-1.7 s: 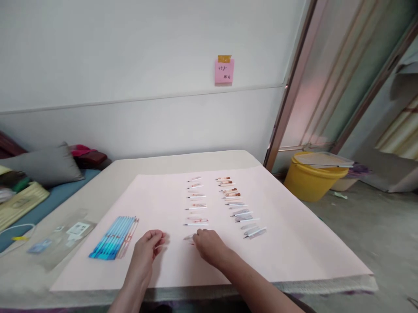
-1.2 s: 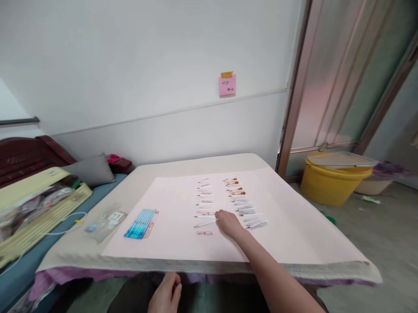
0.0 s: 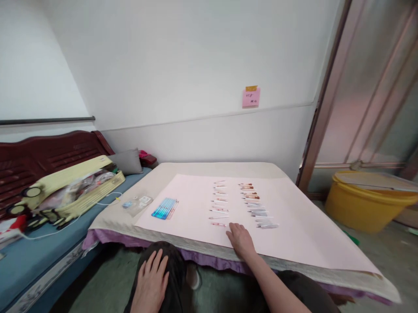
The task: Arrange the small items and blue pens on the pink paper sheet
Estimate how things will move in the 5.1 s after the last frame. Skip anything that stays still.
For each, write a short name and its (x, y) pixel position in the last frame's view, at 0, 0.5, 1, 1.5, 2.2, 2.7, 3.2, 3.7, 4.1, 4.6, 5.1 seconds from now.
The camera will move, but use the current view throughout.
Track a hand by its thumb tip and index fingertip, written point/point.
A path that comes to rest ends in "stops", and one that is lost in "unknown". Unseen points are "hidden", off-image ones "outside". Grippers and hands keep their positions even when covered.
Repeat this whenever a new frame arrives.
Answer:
white pen refill: (219, 218) (219, 218) (219, 218) (219, 218) (219, 218) (217, 217) (219, 218) (225, 219) (232, 219) (228, 218) (226, 218)
pink patterned pen: (171, 210) (171, 210) (171, 210) (174, 206) (185, 208) (196, 210) (190, 209) stops
left hand: (163, 273)/(167, 258) (182, 231)/(182, 234) (194, 221)/(195, 226) (177, 209)/(177, 211) (186, 215)/(185, 217) (198, 219)/(196, 221) (210, 215)/(211, 213) (215, 213)/(214, 216) (214, 213)/(215, 211) (214, 213)/(213, 215) (214, 213)/(213, 215)
right hand: (229, 232)/(230, 231) (224, 222)/(224, 215) (223, 219)/(225, 219) (224, 218)/(225, 219) (209, 232)/(208, 232) (223, 217)/(220, 216) (230, 216)/(229, 218) (237, 217)/(233, 218) (241, 216)/(239, 219) (238, 217)/(235, 219) (237, 216)/(235, 219)

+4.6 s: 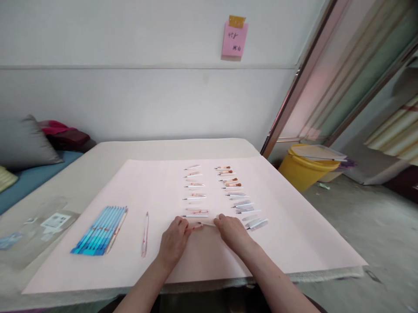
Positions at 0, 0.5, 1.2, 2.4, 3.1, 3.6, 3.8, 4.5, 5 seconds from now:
white pen refill: (208, 225) (206, 228) (196, 227) stops
pink patterned pen: (145, 234) (145, 234) (145, 234) (167, 227) (180, 230) stops
left hand: (189, 227)/(188, 230) (189, 227)/(188, 230) (186, 229)/(189, 221) (169, 220)/(164, 211) (177, 222)/(179, 226) (178, 221)/(183, 221) (179, 222)/(182, 222) (178, 223)/(180, 225) (177, 223)/(179, 229)
right hand: (223, 225)/(219, 227) (221, 224)/(218, 228) (210, 228)/(206, 227) (188, 248)/(186, 253) (184, 235)/(186, 247) (187, 237)/(187, 247) (187, 236)/(188, 246) (185, 235)/(190, 247) (187, 236)/(190, 242)

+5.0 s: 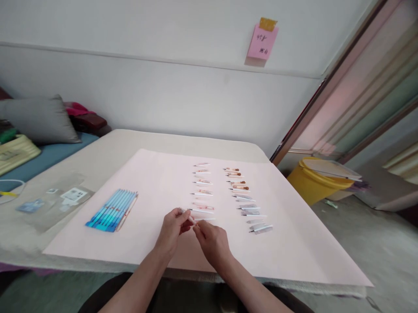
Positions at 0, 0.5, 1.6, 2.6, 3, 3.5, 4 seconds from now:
pink patterned pen: (192, 220) (194, 220) (192, 219) (201, 221) (204, 221) (204, 222) (208, 217)
white pen refill: hidden hidden (185, 214) (188, 215) (190, 215) (192, 217) (197, 211)
left hand: (189, 213)/(189, 218) (184, 208)/(184, 211) (182, 208)/(183, 212) (174, 203)/(173, 207) (173, 204)/(172, 206) (178, 205)/(177, 209) (185, 208)/(186, 214)
right hand: (196, 227)/(198, 233) (196, 226)/(199, 233) (199, 227)/(195, 221) (205, 226)/(200, 221) (207, 223)/(204, 226) (207, 221)/(208, 226) (207, 218)/(207, 222)

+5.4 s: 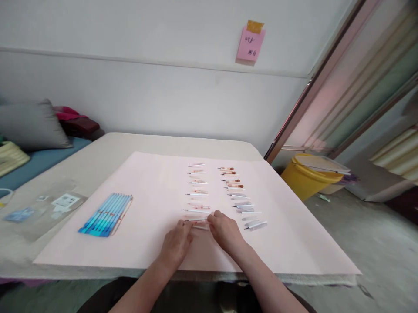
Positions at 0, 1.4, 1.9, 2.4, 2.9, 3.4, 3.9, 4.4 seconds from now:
peach patterned pen: (121, 217) (121, 217) (127, 207) (174, 213) (187, 222) (193, 215) (191, 220) (190, 222)
right hand: (214, 223)/(211, 224) (205, 224)/(206, 226) (206, 222)/(207, 226) (192, 226)/(188, 234) (193, 223)/(189, 233) (195, 219)/(197, 232) (193, 222)/(196, 235) (192, 223)/(194, 236)

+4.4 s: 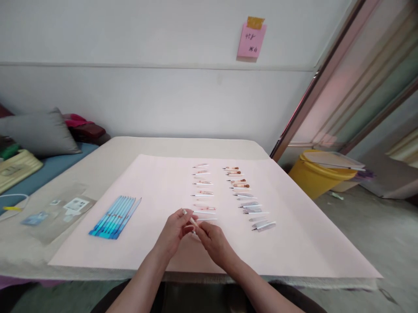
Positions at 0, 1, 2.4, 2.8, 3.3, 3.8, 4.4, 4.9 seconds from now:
peach patterned pen: (195, 224) (196, 223) (196, 223) (196, 223) (203, 223) (207, 215) (213, 209) (201, 221)
white pen refill: hidden hidden hidden hidden (191, 218) (196, 219) (201, 212) (192, 221)
left hand: (190, 213)/(192, 216) (189, 211)/(192, 210) (187, 211)/(186, 216) (186, 211)/(186, 216) (181, 208)/(180, 210) (185, 210)/(184, 212) (186, 212)/(186, 213) (196, 224)/(196, 222)
right hand: (198, 226)/(200, 239) (200, 226)/(202, 237) (201, 223)/(201, 233) (202, 223)/(199, 231) (207, 223)/(205, 231) (208, 219)/(208, 224) (214, 217)/(215, 217) (204, 226)/(205, 230)

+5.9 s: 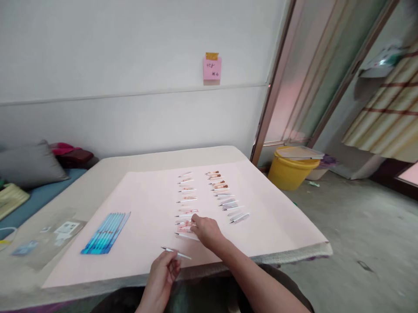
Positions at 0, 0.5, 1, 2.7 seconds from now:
peach patterned pen: (192, 223) (213, 225) (216, 227) (216, 227)
white pen refill: (176, 253) (213, 249) (217, 231) hidden
left hand: (177, 250)/(175, 251) (215, 247)/(211, 249) (220, 230)/(217, 230) (241, 234)/(246, 232)
right hand: (195, 226)/(194, 223) (220, 222)/(217, 222) (227, 204)/(223, 205) (207, 212)/(205, 213)

